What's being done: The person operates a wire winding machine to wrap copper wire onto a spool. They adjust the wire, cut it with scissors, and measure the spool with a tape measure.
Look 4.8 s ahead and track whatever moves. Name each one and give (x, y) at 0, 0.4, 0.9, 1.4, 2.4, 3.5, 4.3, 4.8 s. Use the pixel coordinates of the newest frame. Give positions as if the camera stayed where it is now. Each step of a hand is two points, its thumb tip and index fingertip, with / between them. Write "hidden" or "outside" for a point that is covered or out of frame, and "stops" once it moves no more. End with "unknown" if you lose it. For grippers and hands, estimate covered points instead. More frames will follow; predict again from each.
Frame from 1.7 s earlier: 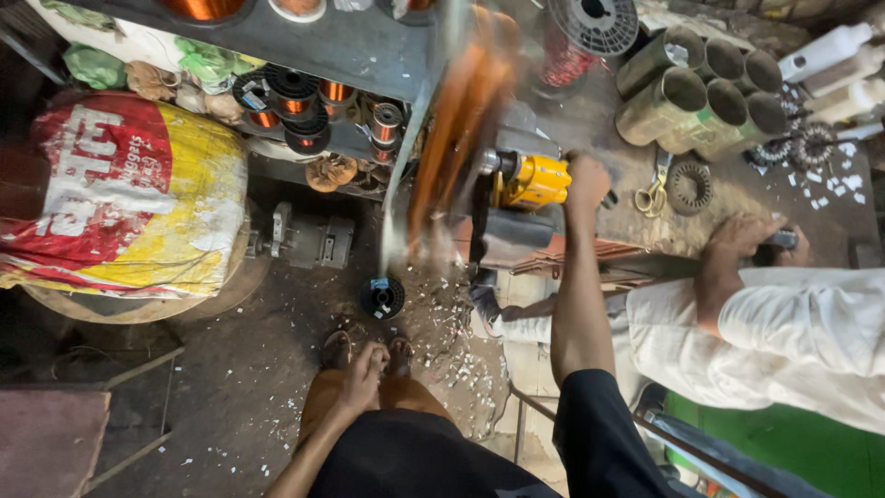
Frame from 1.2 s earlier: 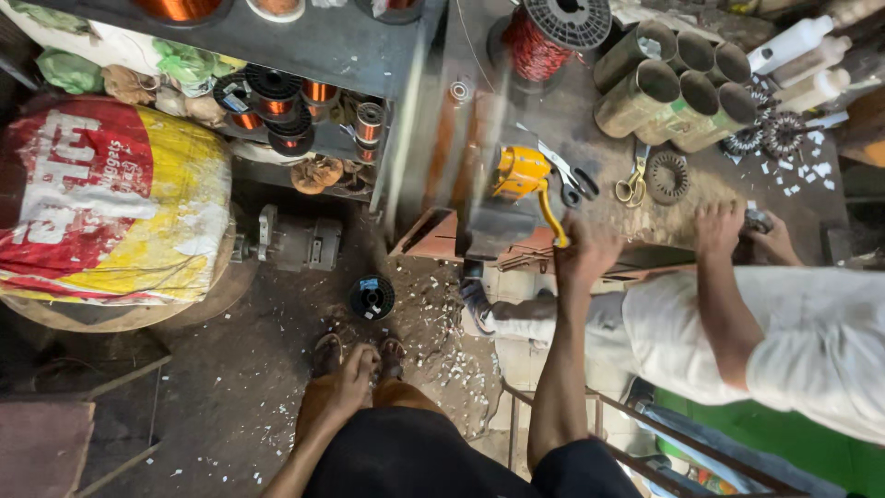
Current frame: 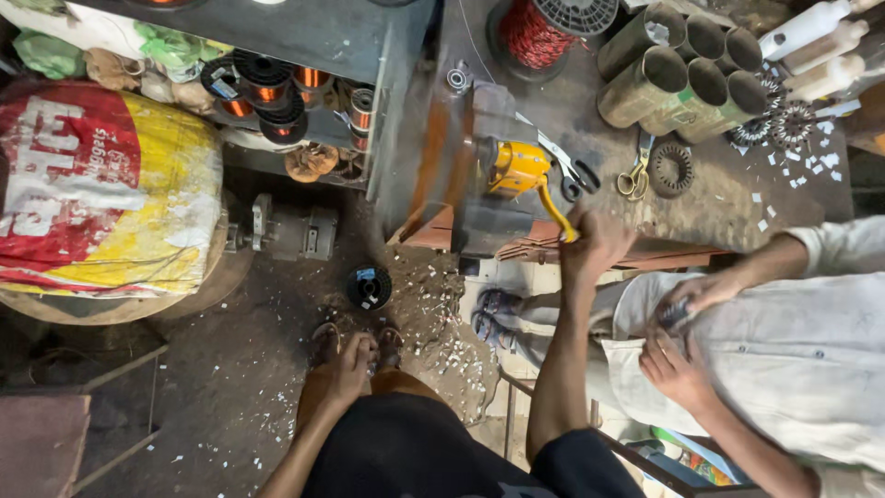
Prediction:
yellow crank handle: (556, 213) (571, 150) (539, 194) (577, 178) (568, 208) (558, 214) (545, 184) (567, 199)
winding frame with copper coils: (442, 159) (443, 171) (429, 134) (435, 136) (428, 149) (445, 161) (428, 130) (437, 164)
right hand: (578, 205)/(578, 230) (590, 115)/(591, 120) (544, 215)/(540, 208) (620, 132)/(616, 164) (605, 183)/(599, 215) (581, 205)/(579, 228) (540, 185)/(544, 180) (600, 175)/(597, 199)

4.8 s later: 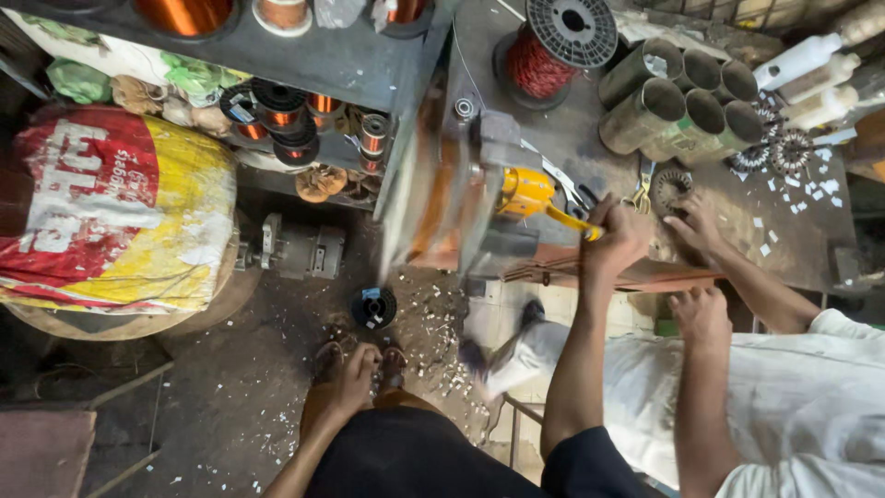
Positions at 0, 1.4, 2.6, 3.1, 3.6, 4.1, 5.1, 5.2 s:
yellow crank handle: (571, 221) (578, 194) (578, 200) (548, 192) (546, 234) (575, 182) (552, 234) (561, 230)
winding frame with copper coils: (445, 187) (447, 184) (445, 145) (438, 186) (439, 147) (445, 139) (447, 146) (432, 152)
right hand: (603, 199)/(600, 222) (613, 151)/(609, 175) (618, 158)/(617, 191) (544, 173)/(547, 168) (554, 243)/(557, 244) (607, 136)/(607, 160) (568, 236)/(568, 247) (585, 226)/(584, 243)

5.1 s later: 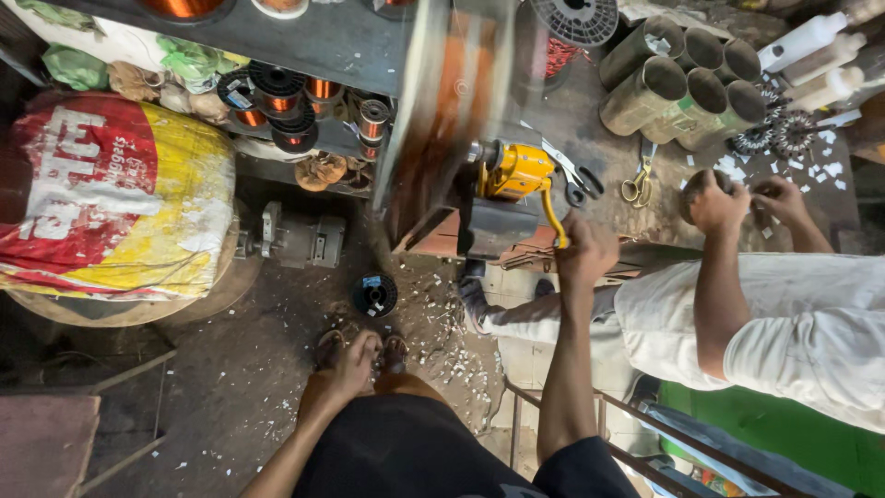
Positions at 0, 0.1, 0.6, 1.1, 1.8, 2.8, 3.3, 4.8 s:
yellow crank handle: (552, 216) (560, 212) (568, 153) (543, 191) (577, 178) (551, 221) (577, 160) (575, 159)
winding frame with copper coils: (445, 127) (431, 133) (434, 138) (430, 135) (435, 141) (431, 141) (452, 150) (433, 149)
left hand: (378, 335)/(383, 341) (377, 334)/(381, 339) (380, 325)/(383, 330) (377, 339)/(381, 343) (377, 320)/(382, 327) (376, 334)/(380, 340) (377, 322)/(381, 327) (380, 314)/(384, 319)
right hand: (568, 218)/(567, 229) (585, 208)/(584, 225) (586, 116)/(589, 122) (540, 195)/(541, 199) (612, 137)/(613, 162) (565, 225)/(566, 235) (591, 131)/(596, 131) (580, 139)/(588, 134)

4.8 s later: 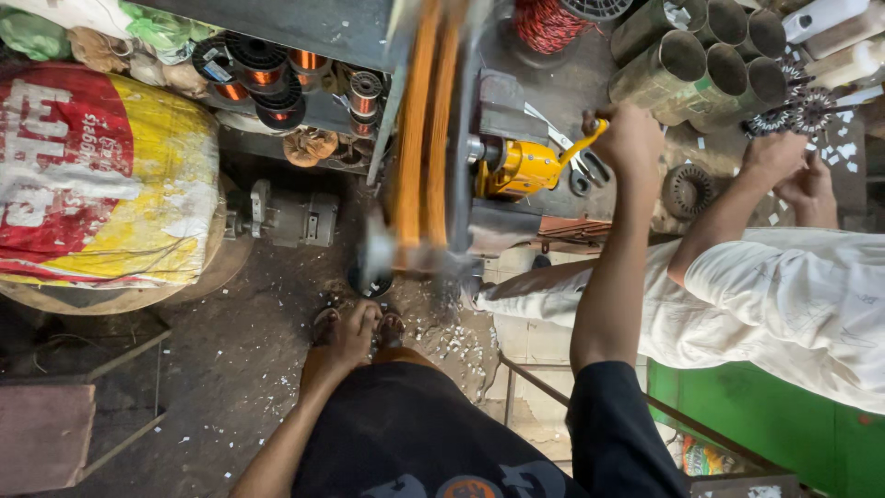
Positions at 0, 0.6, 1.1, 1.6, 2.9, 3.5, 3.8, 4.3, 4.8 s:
yellow crank handle: (581, 144) (547, 181) (543, 212) (566, 207) (574, 136) (556, 138) (552, 143) (551, 158) (547, 174)
winding frame with copper coils: (429, 131) (420, 136) (417, 135) (421, 132) (417, 129) (424, 120) (438, 111) (419, 123) (417, 129)
right hand: (587, 122)/(596, 116) (536, 174)/(546, 176) (537, 226)/(541, 224) (573, 207)/(583, 214) (573, 110)/(599, 115) (549, 126)/(555, 122) (549, 130)/(552, 133) (539, 152)/(549, 149) (521, 178)/(531, 166)

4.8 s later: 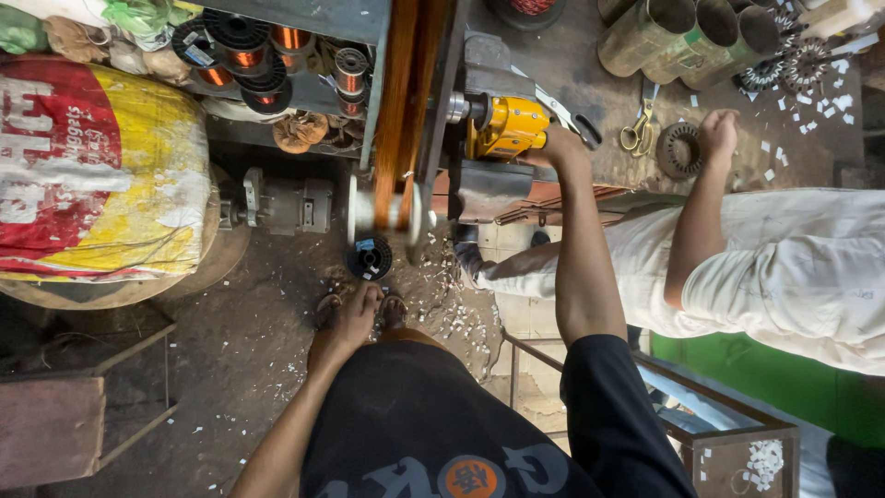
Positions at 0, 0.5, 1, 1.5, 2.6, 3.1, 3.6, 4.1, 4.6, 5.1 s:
winding frame with copper coils: (405, 104) (422, 78) (407, 94) (411, 96) (413, 92) (407, 78) (352, 80) (323, 93) (358, 107) (410, 99)
short piece of tie wire: hidden hidden hidden hidden hidden hidden hidden hidden (525, 230) (619, 111)
left hand: (377, 285)/(381, 290) (379, 280)/(382, 288) (374, 283)/(379, 290) (361, 303)/(365, 301) (375, 297)/(378, 301) (377, 170)/(373, 149) (355, 201)/(332, 180) (340, 214)/(321, 202) (348, 212)/(339, 205) (384, 204)/(380, 193)
right hand: (513, 148)/(523, 135) (508, 149)/(518, 129) (531, 160)/(536, 133) (467, 251)/(439, 243) (375, 245)/(379, 232) (362, 260)/(360, 259) (510, 220)/(525, 207) (508, 200)/(520, 189) (538, 214)/(542, 211) (634, 194)/(631, 177)

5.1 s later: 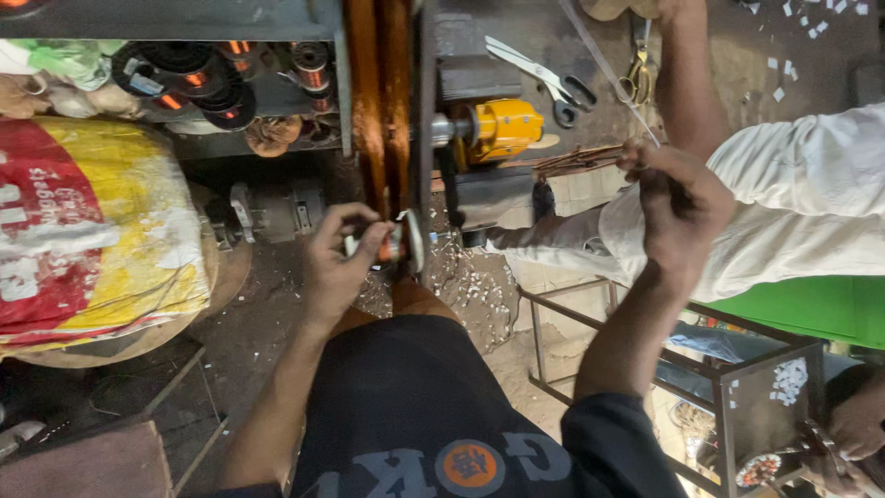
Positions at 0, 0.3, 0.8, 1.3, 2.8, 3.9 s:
winding frame with copper coils: (384, 111) (394, 110) (393, 93) (391, 100) stops
short piece of tie wire: (615, 86) (427, 201) (409, 175) (398, 160) (392, 170) (398, 176)
left hand: (381, 229)/(375, 217) (393, 219)/(386, 207) (395, 212)/(383, 207) (381, 182)/(378, 151) (383, 192)/(385, 170) (394, 179)/(389, 152)
right hand: (643, 173)/(638, 159) (467, 196)/(458, 183) (431, 158)/(423, 143) (417, 161)/(411, 145) (408, 183)/(399, 165) (407, 187)/(403, 167)

